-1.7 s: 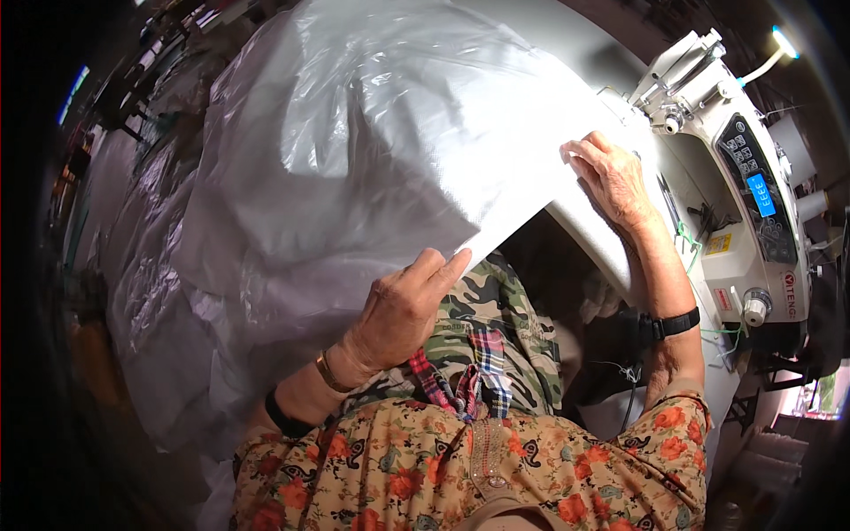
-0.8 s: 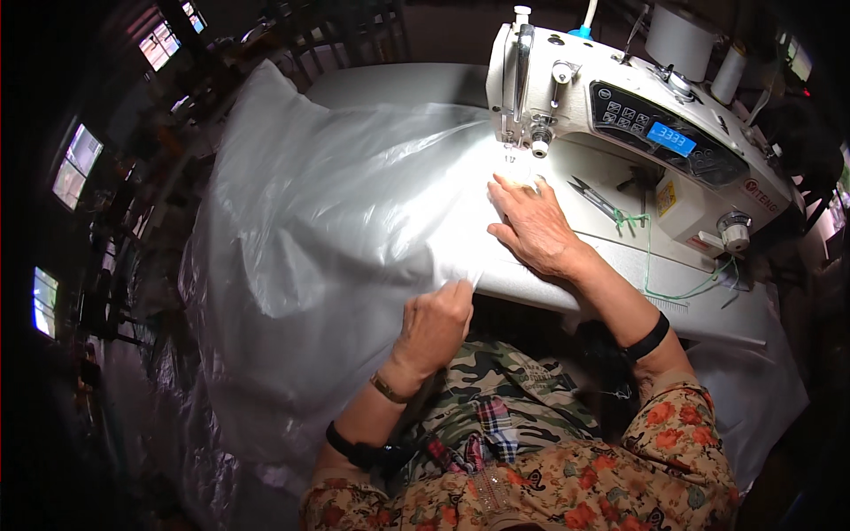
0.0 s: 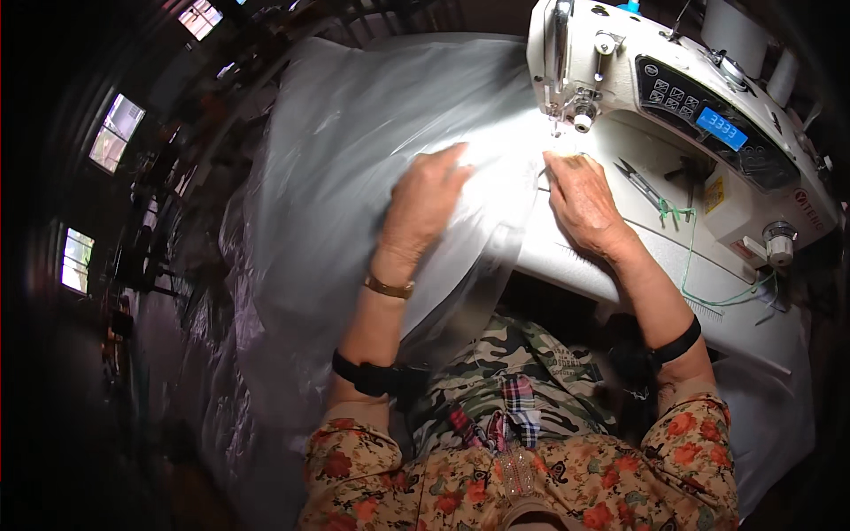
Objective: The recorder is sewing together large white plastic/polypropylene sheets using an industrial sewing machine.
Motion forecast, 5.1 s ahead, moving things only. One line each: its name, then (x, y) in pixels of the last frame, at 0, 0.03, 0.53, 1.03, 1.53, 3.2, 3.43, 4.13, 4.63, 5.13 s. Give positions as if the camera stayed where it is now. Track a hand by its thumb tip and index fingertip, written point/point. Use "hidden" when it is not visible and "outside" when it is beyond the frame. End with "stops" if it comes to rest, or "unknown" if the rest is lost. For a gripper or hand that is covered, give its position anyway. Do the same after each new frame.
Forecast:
large white plastic sheet with translucent liner: (385, 199) (382, 203) (389, 221) (382, 229) (392, 217) (387, 275) (385, 279) (375, 320) (373, 280) (378, 280)
left hand: (481, 178)/(474, 156) (455, 177)/(445, 156) (414, 177)/(403, 155) unknown
right hand: (558, 183)/(549, 158) (558, 183)/(550, 158) (525, 295)/(514, 281) (427, 317)/(434, 326) (459, 298)/(464, 313) (469, 386)/(466, 391) (450, 394)/(447, 395) (441, 443)/(443, 431) (404, 340)/(396, 321) (496, 353)/(488, 339)

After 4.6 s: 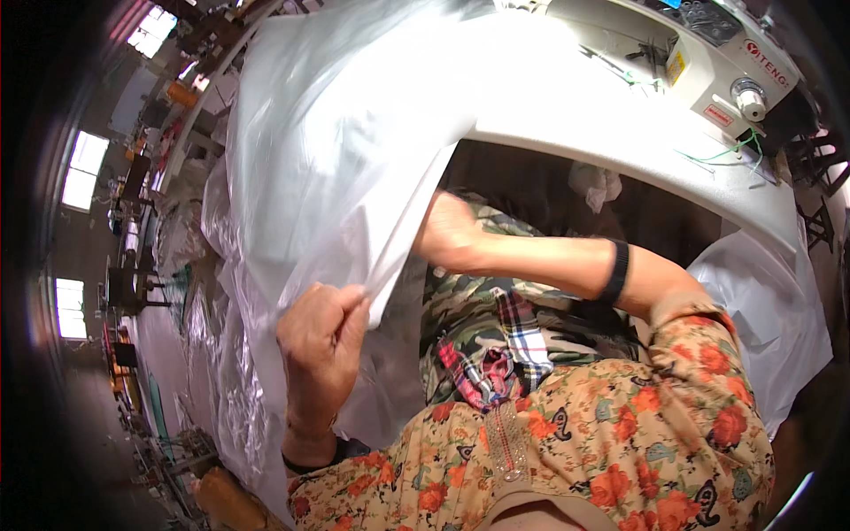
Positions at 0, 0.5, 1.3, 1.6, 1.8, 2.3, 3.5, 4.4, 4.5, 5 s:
large white plastic sheet with translucent liner: (352, 166) (357, 177) (357, 202) (364, 182) (377, 147) (366, 106) (356, 116) (360, 149) (364, 146) (364, 143)
left hand: (363, 303)/(360, 293) (436, 333)/(440, 317) (426, 345)/(426, 296) (452, 324)/(452, 293) (479, 319)/(486, 302) (468, 232)/(470, 229) (399, 103)/(384, 84) (387, 108)/(372, 87) stops
right hand: (391, 237)/(381, 221) (492, 241)/(480, 231) (488, 100)/(479, 96) (491, 94)/(487, 80) (503, 95)/(501, 79) (494, 100)/(493, 63) (521, 70)/(513, 56) (410, 202)/(407, 218) (419, 180)/(415, 198) (410, 212)/(417, 220)

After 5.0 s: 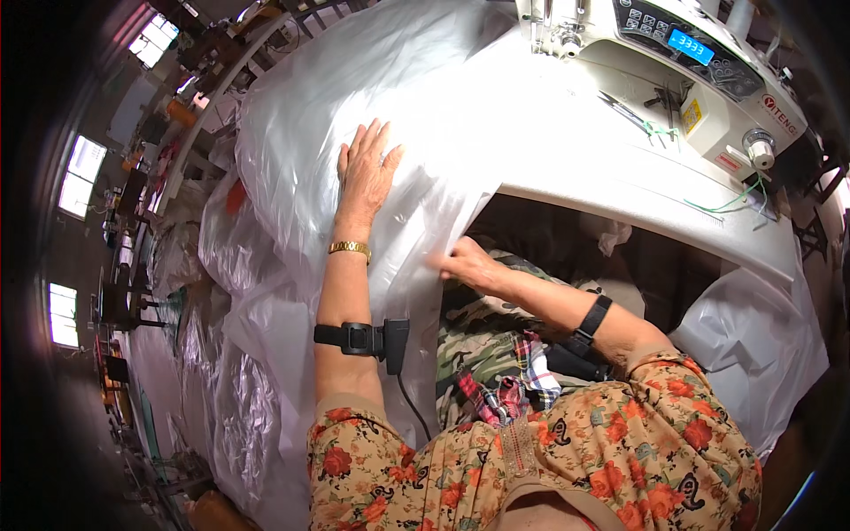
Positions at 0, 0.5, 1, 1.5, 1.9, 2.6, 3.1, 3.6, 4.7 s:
large white plastic sheet with translucent liner: (379, 186) (405, 191) (392, 204) (398, 217) (397, 230) (399, 244) (394, 229) (404, 245) (397, 151)
left hand: (403, 149)/(386, 126) (402, 149)/(383, 127) (420, 285)/(434, 284) (303, 181)/(297, 193) (496, 351)/(494, 345) (490, 344)/(484, 343) (473, 367)/(480, 345) (493, 364)/(498, 343) (491, 267)/(500, 259)
right hand: (427, 260)/(432, 266) (500, 338)/(482, 335) (494, 333)/(480, 335) (485, 353)/(474, 351) (503, 371)/(492, 369) (489, 387)/(496, 377) (428, 312)/(408, 295) (532, 179)/(530, 170) (508, 165)/(508, 105)

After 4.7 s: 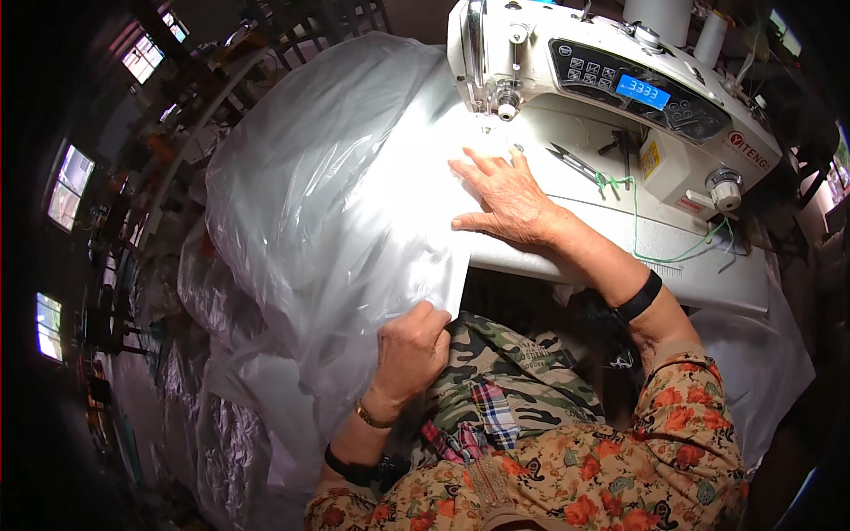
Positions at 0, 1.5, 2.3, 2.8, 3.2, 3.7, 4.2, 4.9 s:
large white plastic sheet with translucent liner: (345, 219) (348, 232) (350, 218) (360, 229) (357, 234) (346, 256) (355, 259) (338, 269)
left hand: (437, 329)/(446, 321) (364, 197)/(357, 176) (364, 197)/(356, 177) unknown
right hand: (455, 226)/(457, 163) (476, 293)/(466, 291) (412, 321)/(395, 307) (439, 365)/(434, 369) (448, 396)/(449, 400) (462, 387)/(456, 393) (458, 398)/(468, 392) (460, 350)/(456, 351)

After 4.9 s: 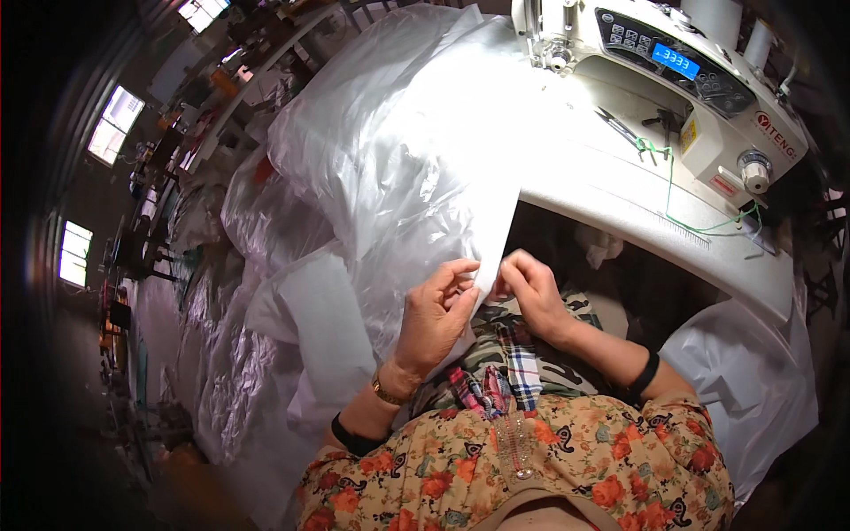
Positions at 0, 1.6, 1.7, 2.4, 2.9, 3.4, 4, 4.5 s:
large white plastic sheet with translucent liner: (392, 179) (405, 135) (405, 132) (391, 129) (381, 134) (381, 119) (380, 117) (378, 134)
metal thread snips with green string: (619, 129) (619, 129) (619, 129) (619, 129) (612, 123) (560, 114) (534, 114) (607, 122)
left hand: (471, 289)/(478, 274) (504, 200)/(506, 194) (512, 176)/(513, 172) (526, 119)/(524, 118) (504, 100)/(503, 99) (489, 110)/(490, 111) (493, 112)/(495, 113) (496, 112)/(495, 111)
right hand: (490, 277)/(487, 280) (523, 158)/(537, 122) (526, 154)/(535, 122) (546, 130)/(549, 116) (600, 130)/(621, 126) (565, 118)/(571, 127) (523, 110)/(543, 113) (593, 135)/(611, 133)

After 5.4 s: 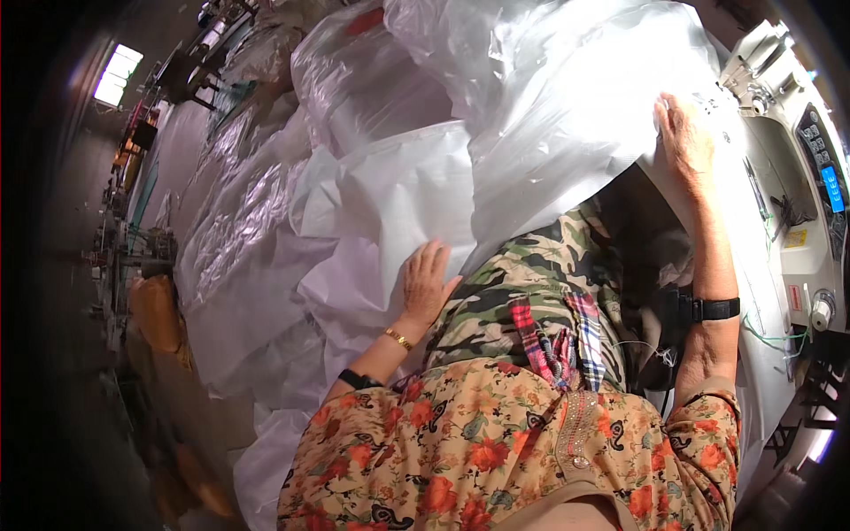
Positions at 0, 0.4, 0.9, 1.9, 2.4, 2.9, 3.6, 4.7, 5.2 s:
large white plastic sheet with translucent liner: (498, 139) (500, 148) (474, 157) (336, 196) (384, 161) (392, 159) (410, 156) (491, 102) (474, 103)
left hand: (452, 272)/(446, 244) (475, 267)/(464, 255) (271, 234)/(302, 272) unknown
right hand: (654, 106)/(660, 96) (655, 109)/(663, 88) (605, 89)/(633, 70) (410, 156)/(399, 170) (384, 322)/(404, 281) (418, 276)/(427, 264) (458, 11)/(469, 25) (453, 244)/(478, 225) (460, 260)/(447, 217)

